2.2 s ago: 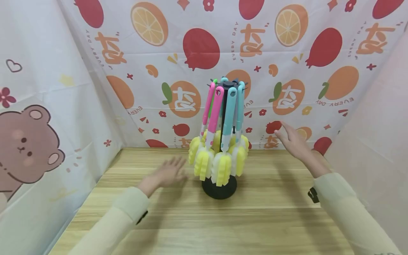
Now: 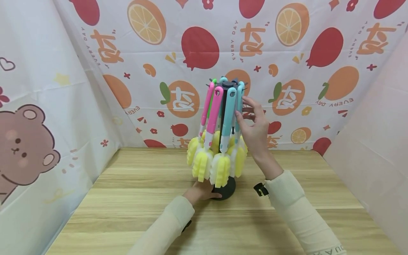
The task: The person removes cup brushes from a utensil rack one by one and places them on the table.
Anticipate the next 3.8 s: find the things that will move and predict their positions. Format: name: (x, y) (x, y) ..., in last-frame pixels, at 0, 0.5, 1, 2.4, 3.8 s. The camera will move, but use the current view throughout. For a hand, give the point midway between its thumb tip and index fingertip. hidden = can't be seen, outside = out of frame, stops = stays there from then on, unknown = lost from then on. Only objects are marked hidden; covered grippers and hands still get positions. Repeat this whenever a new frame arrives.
teal-handled yellow sponge cup brush: (238, 130) (239, 130) (239, 131) (245, 131) (252, 139)
right hand: (229, 104) (230, 103) (231, 103) (240, 103) (250, 111)

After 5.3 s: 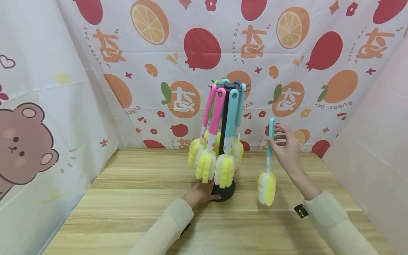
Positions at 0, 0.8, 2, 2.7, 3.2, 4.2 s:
teal-handled yellow sponge cup brush: (269, 162) (278, 179) (290, 194) (298, 199) (299, 201) (301, 204)
right hand: (260, 131) (266, 145) (271, 163) (276, 170) (274, 174) (276, 176)

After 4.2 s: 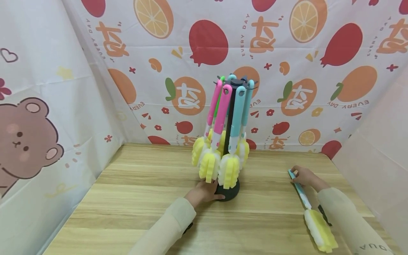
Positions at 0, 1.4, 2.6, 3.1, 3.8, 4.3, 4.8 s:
teal-handled yellow sponge cup brush: (309, 208) (315, 219) stops
teal-handled yellow sponge cup brush: (244, 126) (244, 126) (244, 126) (244, 126) (246, 126) (248, 125) (253, 126)
right hand: (283, 178) (250, 116) (238, 103) (238, 102) (241, 99) (244, 99) (250, 100)

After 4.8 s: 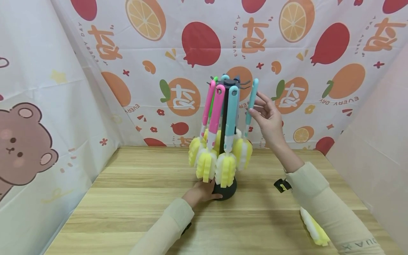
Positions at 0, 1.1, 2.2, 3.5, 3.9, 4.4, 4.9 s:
teal-handled yellow sponge cup brush: (247, 125) (261, 143) (275, 170) (284, 195) (285, 198) (286, 199) (286, 201)
right hand: (243, 100) (252, 115) (261, 141) (264, 167) (266, 170) (267, 174) (267, 176)

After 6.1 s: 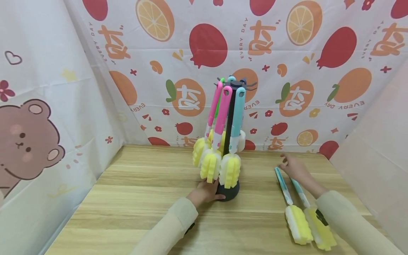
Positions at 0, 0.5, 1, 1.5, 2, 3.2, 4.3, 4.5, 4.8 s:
teal-handled yellow sponge cup brush: (234, 138) (234, 138) (234, 138) (234, 137) (236, 137) (243, 139) (268, 160) (269, 164) (271, 175)
right hand: (270, 161) (252, 126) (229, 112) (225, 110) (227, 110) (234, 109) (258, 127) (259, 131) (258, 140)

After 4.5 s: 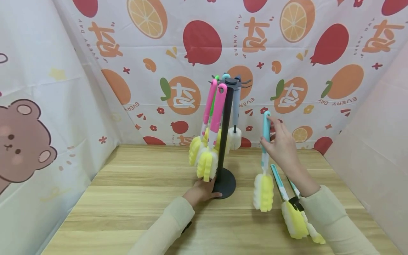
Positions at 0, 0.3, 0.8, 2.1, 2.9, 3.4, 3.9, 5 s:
teal-handled yellow sponge cup brush: (265, 161) (267, 172) (267, 184) (268, 191) (269, 194) stops
right hand: (254, 128) (253, 137) (251, 149) (251, 160) (251, 167) (252, 170) stops

